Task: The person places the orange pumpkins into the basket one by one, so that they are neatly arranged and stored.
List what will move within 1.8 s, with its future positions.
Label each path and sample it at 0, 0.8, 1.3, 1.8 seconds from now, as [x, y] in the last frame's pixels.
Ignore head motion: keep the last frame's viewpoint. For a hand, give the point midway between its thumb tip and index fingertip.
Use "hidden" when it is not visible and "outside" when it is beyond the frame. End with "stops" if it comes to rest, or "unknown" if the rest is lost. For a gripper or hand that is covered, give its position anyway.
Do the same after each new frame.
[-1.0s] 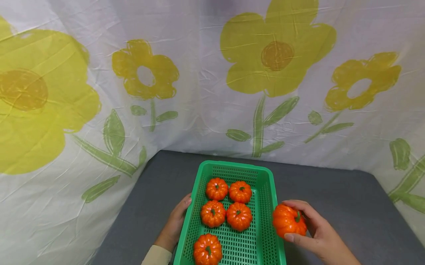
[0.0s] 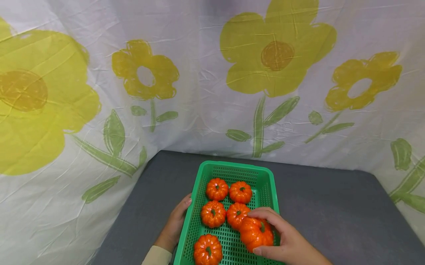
small orange pumpkin: [256, 234] [235, 241] [234, 246] [236, 254]
right hand: [248, 229] [224, 239] [222, 247] [222, 256]

